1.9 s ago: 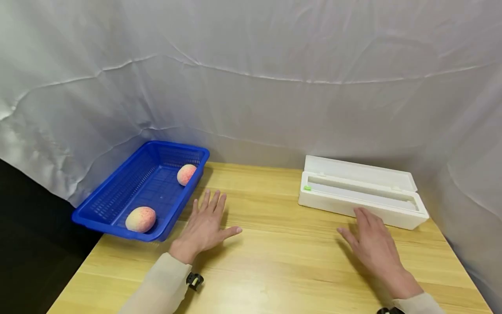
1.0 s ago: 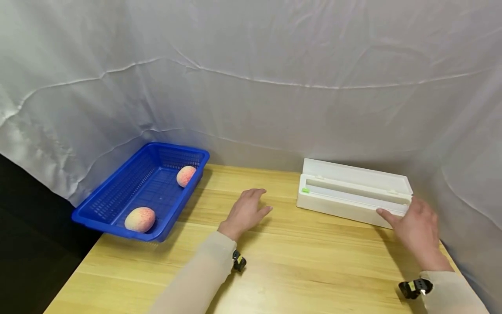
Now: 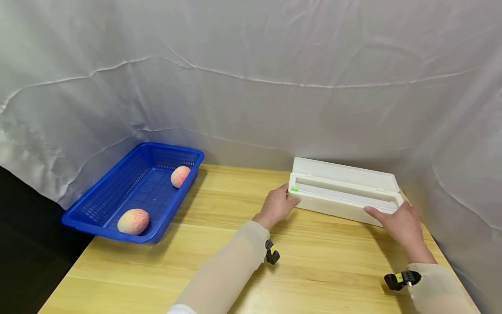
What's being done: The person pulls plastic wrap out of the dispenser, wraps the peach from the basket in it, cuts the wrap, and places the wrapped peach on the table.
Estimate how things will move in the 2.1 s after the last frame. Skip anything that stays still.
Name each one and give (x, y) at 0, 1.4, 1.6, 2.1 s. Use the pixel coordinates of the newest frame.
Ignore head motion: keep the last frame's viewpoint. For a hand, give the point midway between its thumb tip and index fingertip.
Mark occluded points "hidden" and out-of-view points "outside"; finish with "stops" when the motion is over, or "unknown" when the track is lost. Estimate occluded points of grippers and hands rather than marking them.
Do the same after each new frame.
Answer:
white plastic wrap dispenser: (346, 194) (281, 179) stops
left hand: (297, 192) (236, 181) (236, 180) (235, 177)
right hand: (389, 205) (323, 186) stops

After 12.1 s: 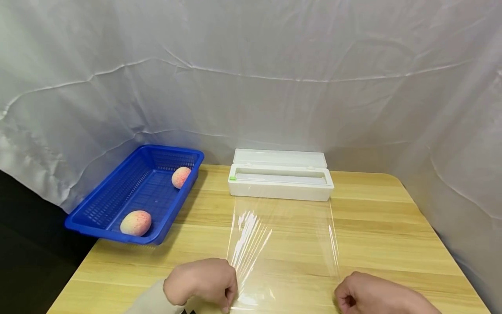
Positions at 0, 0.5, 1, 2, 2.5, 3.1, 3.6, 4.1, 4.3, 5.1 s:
left hand: (225, 308) (220, 308) (217, 312) (228, 286) (247, 235) (248, 231) (246, 239) (241, 235) (229, 227) (144, 214)

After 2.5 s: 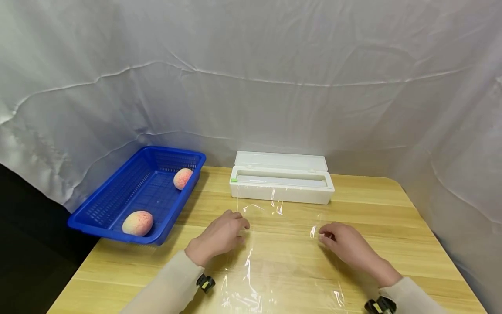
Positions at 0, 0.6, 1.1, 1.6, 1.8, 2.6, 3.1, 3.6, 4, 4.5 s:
pink and yellow peach: (137, 223) (137, 223) (137, 223) (137, 223) (137, 223) (141, 224) (142, 222) (141, 217) (149, 202) (161, 187)
left hand: (248, 237) (248, 233) (246, 241) (242, 237) (230, 228) (146, 214) (139, 223) (142, 214) (151, 201) (165, 184)
right hand: (320, 237) (317, 224) (321, 237) (321, 248) stops

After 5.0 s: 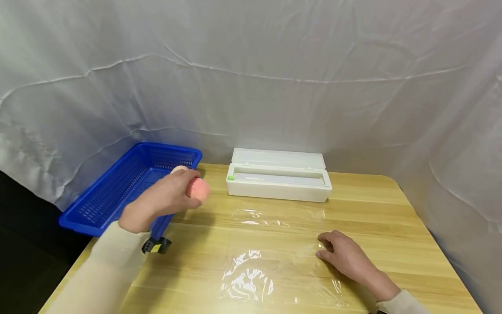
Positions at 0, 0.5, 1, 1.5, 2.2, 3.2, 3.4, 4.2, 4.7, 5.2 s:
clear plastic wrap sheet: (280, 255) (280, 255) (280, 255) (280, 255) (280, 255) (280, 255) (280, 255) (282, 251) (282, 247) (282, 241)
pink and yellow peach: (195, 191) (248, 228) (280, 258) (284, 264) (287, 270) stops
left hand: (202, 191) (252, 226) (286, 258) (289, 265) (296, 272) (294, 269) (282, 271) (263, 298) (261, 282) (291, 277)
right hand: (318, 247) (318, 247) (318, 247) (318, 247) (318, 247) (318, 247) (320, 246) (312, 302) (313, 289) (313, 286)

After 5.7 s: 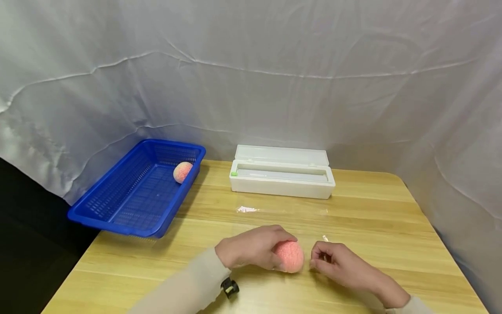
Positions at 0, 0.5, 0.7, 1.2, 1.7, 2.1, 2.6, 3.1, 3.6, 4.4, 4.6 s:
clear plastic wrap sheet: (285, 231) (285, 235) (285, 234) (277, 231) (273, 228) (271, 225) (272, 223) (277, 214) (279, 211) (272, 217) (272, 218)
pink and yellow peach: (289, 256) (287, 246) (287, 245) (285, 242) (285, 238) (285, 235) (287, 233) (287, 232) (287, 223) (284, 218) (283, 217)
left hand: (292, 253) (291, 242) (290, 241) (291, 238) (284, 227) (259, 223) (255, 208) (288, 235) (289, 222) (284, 210) (284, 210)
right hand: (314, 264) (318, 241) (330, 231) (292, 247) (289, 241) (290, 237) (290, 233) (288, 230) (291, 221) (291, 226) (291, 220)

